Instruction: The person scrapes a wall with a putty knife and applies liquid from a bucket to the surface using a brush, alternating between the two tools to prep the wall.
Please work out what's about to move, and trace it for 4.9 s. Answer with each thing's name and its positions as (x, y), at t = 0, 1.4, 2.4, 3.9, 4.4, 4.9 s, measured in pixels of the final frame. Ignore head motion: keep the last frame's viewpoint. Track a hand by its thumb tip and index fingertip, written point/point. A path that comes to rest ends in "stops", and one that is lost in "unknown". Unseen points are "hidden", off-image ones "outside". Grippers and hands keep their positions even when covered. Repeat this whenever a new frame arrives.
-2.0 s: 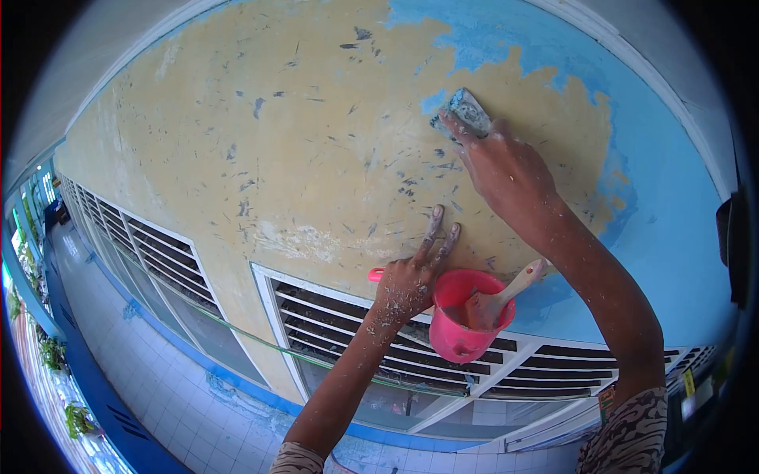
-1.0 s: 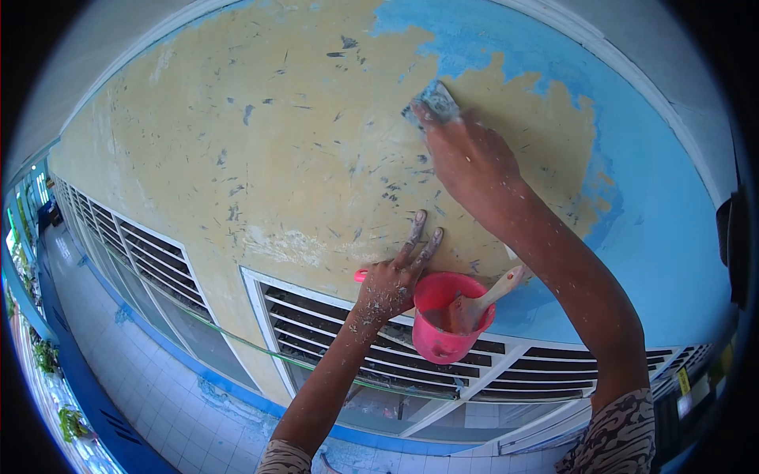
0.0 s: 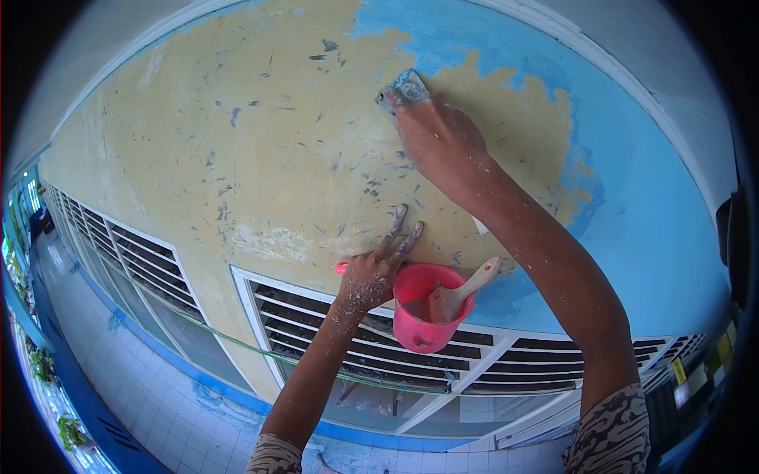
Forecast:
metal putty knife: (412, 95) (464, 51) (466, 46) (434, 31) (426, 33) (477, 68)
left hand: (405, 271)/(417, 229) (390, 272)/(410, 240) (390, 272)/(407, 237) (393, 270)/(406, 233) stops
right hand: (412, 121)/(405, 100) (465, 80)/(444, 57) (464, 69)/(449, 48) (439, 55)/(425, 37) (435, 61)/(423, 43) (481, 94)/(469, 71)

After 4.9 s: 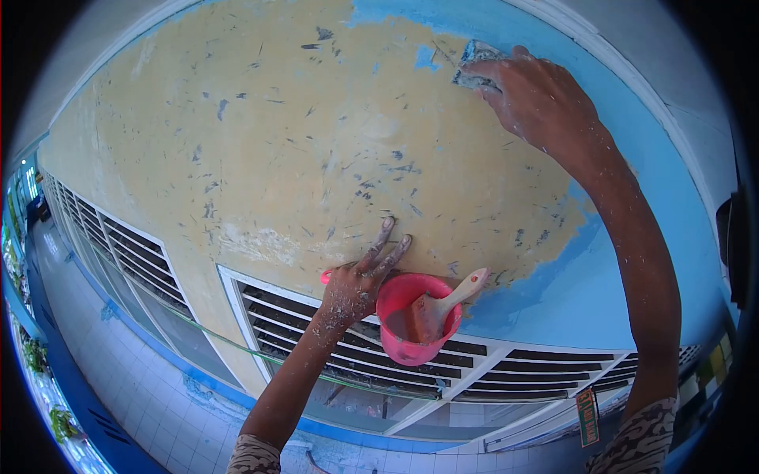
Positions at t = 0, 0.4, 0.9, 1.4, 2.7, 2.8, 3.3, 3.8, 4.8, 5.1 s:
metal putty knife: (486, 63) (468, 57) (450, 59) (376, 31) (487, 167) (468, 149) (459, 143) (491, 191) (442, 463) (437, 466)
small pink bucket with handle: (415, 320) (415, 320) (416, 320) (414, 320) (413, 321) (413, 321) (414, 322) (414, 322) (415, 322) (407, 336)
wide paintbrush with pale handle: (445, 306) (444, 306) (445, 304) (443, 305) (442, 305) (441, 306) (441, 307) (441, 306) (443, 302) (433, 319)
left hand: (388, 284)/(404, 243) (383, 283)/(397, 241) (387, 283)/(402, 240) (387, 282)/(401, 241) (391, 281)/(404, 240) (392, 280)/(407, 239) (393, 282)/(407, 241) (388, 282)/(402, 242) (388, 289)/(405, 243) (379, 311)/(395, 268)
right hand: (490, 91)/(477, 66) (469, 82)/(455, 58) (452, 80)/(448, 66) (388, 58)/(372, 38) (477, 195)/(463, 166) (462, 180)/(448, 147) (454, 183)/(442, 151) (487, 223)/(479, 192) (451, 443)/(435, 453) (432, 453)/(429, 459)

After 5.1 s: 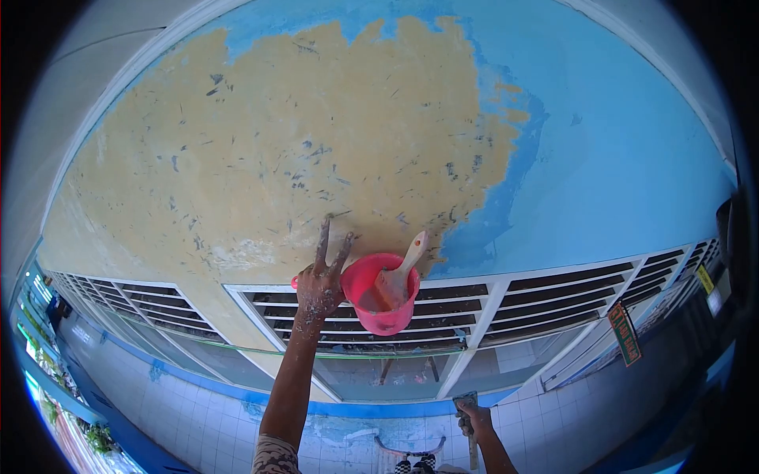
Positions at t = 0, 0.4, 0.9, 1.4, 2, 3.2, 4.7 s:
metal putty knife: (468, 416) (466, 412) (458, 348) (415, 346) (403, 323) (385, 306) (319, 253)
small pink bucket with handle: (382, 294) (384, 335) (418, 404) (431, 413) (422, 379) (414, 362) (375, 330)
wide paintbrush with pale handle: (402, 271) (405, 321) (444, 396) (457, 400) (440, 375) (467, 350) (429, 286)
left hand: (353, 279)/(348, 236) (354, 321)/(351, 308) (393, 381)/(401, 359) (406, 392)/(416, 370) (399, 367)/(403, 346) (386, 347)/(389, 326) (334, 318)/(330, 290)
right hand: (460, 404)/(460, 411) (458, 405)/(459, 404) (450, 352)/(449, 352) (425, 340)/(417, 335) (428, 387)/(434, 369) (467, 350)/(473, 342) (451, 278)/(449, 269)

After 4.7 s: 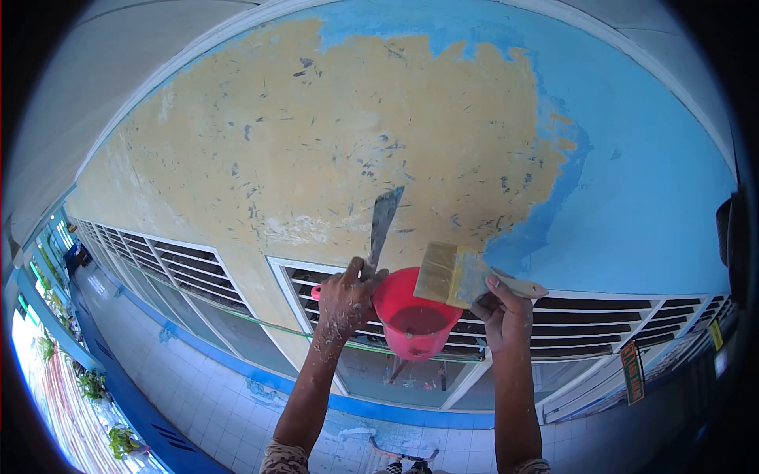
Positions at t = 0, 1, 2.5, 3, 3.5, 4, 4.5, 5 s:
metal putty knife: (378, 237) (306, 122) (288, 271) (241, 355) (286, 337) (304, 322) (359, 222) (365, 218)
small pink bucket with handle: (416, 315) (365, 225) (354, 336) (300, 391) (344, 376) (352, 368) (401, 295) (400, 295)
wide paintbrush with pale handle: (474, 280) (431, 149) (262, 40) (613, 73) (495, 80) (630, 193) (627, 153) (531, 278)
left hand: (380, 298)/(383, 272) (316, 197)/(314, 179) (315, 325)/(312, 307) (268, 385)/(265, 376) (312, 368)/(310, 354) (320, 355)/(321, 341) (366, 277)/(372, 251) (367, 273)/(374, 249)
right hand: (495, 274)/(493, 268) (431, 138)/(443, 127) (263, 53)/(261, 49) (613, 68)/(622, 67) (485, 86)/(494, 74) (625, 192)/(632, 189) (623, 155)/(631, 150) (531, 286)/(531, 279)

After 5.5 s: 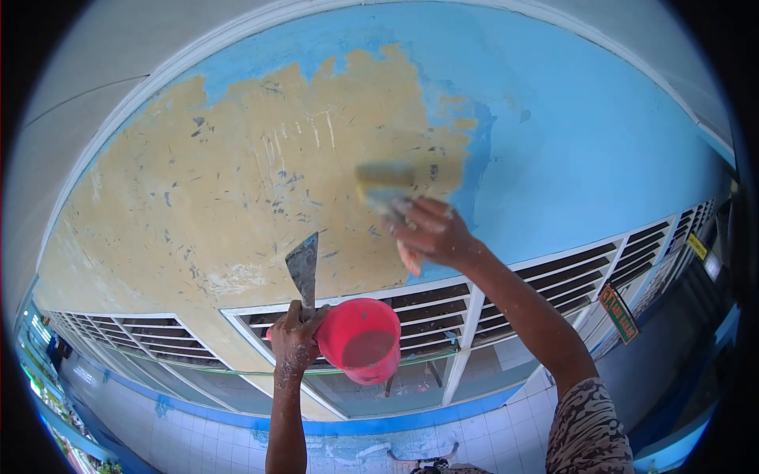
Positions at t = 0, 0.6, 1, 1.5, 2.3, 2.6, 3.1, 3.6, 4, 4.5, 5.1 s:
metal putty knife: (306, 281) (280, 362) (274, 384) (271, 393) (272, 390) (266, 390) (270, 317) (254, 311) (292, 258) (347, 256) (389, 229)
small pink bucket with handle: (361, 340) (337, 399) (331, 414) (330, 422) (331, 420) (321, 423) (337, 365) (317, 365) (354, 339) (393, 351) (419, 355)
wide paintbrush with pale handle: (395, 210) (444, 270) (446, 121) (234, 185) (338, 57) (502, 42) (281, 50) (447, 76) (383, 284) (414, 320) (445, 327)
left hand: (325, 330)/(325, 307) (304, 393)/(301, 378) (299, 411)/(295, 395) (300, 421)/(291, 404) (301, 420)/(294, 402) (292, 419)/(286, 404) (298, 359)/(293, 335) (281, 357)/(275, 334) (313, 323)/(307, 297) (352, 331)/(352, 302) (382, 332)/(391, 296)
right hand: (399, 228)/(389, 221) (445, 284)/(439, 277) (436, 132)/(434, 115) (232, 190)/(231, 181) (334, 54)/(349, 43) (485, 39)/(497, 34) (273, 54)/(280, 36) (448, 84)/(438, 74) (380, 287)/(383, 266) (398, 223)/(385, 225) (373, 249)/(354, 242)

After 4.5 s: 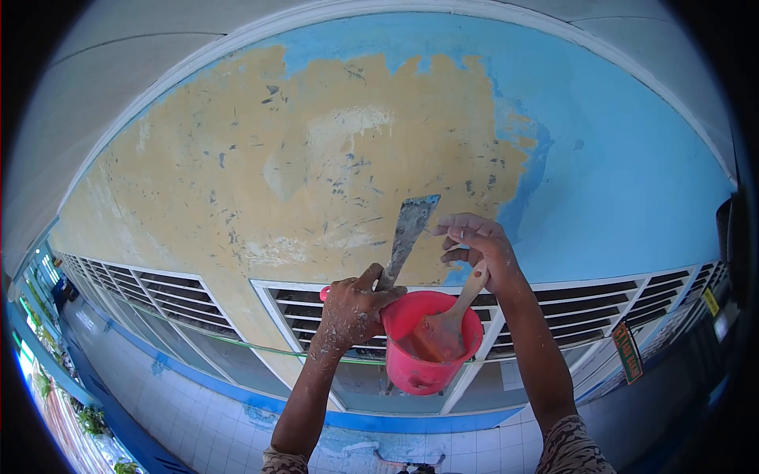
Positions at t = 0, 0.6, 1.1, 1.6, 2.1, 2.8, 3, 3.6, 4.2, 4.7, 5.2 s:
metal putty knife: (402, 245) (451, 225) (578, 182) (586, 166) (530, 135) (494, 100) (491, 94) (488, 92) (489, 89) (479, 87) (471, 91)
small pink bucket with handle: (429, 342) (455, 349) (436, 259) (457, 192) (452, 194) (449, 198) (450, 198) (439, 215) (411, 226) (390, 228) (390, 228)
wide paintbrush with pale handle: (454, 316) (484, 326) (463, 236) (478, 168) (473, 162) (472, 167) (471, 167) (460, 187) (431, 200) (410, 202) (409, 203)
left hand: (393, 318)/(400, 289) (424, 323)/(440, 289) (400, 223)/(410, 193) (420, 151)/(427, 106) (417, 153)/(418, 101) (418, 159)/(416, 107) (415, 155)/(417, 107) (408, 174)/(410, 129) (382, 189)/(384, 146) (366, 190)/(365, 150) (359, 187)/(365, 150)
right hand: (461, 222)/(446, 222) (439, 240)/(418, 231) (565, 189)/(572, 160) (581, 191)/(590, 160) (535, 193)/(547, 156) (504, 139)/(506, 115) (509, 138)/(507, 113) (503, 130)/(503, 108) (504, 133)/(503, 109) (493, 130)/(493, 105) (489, 128)/(486, 107)

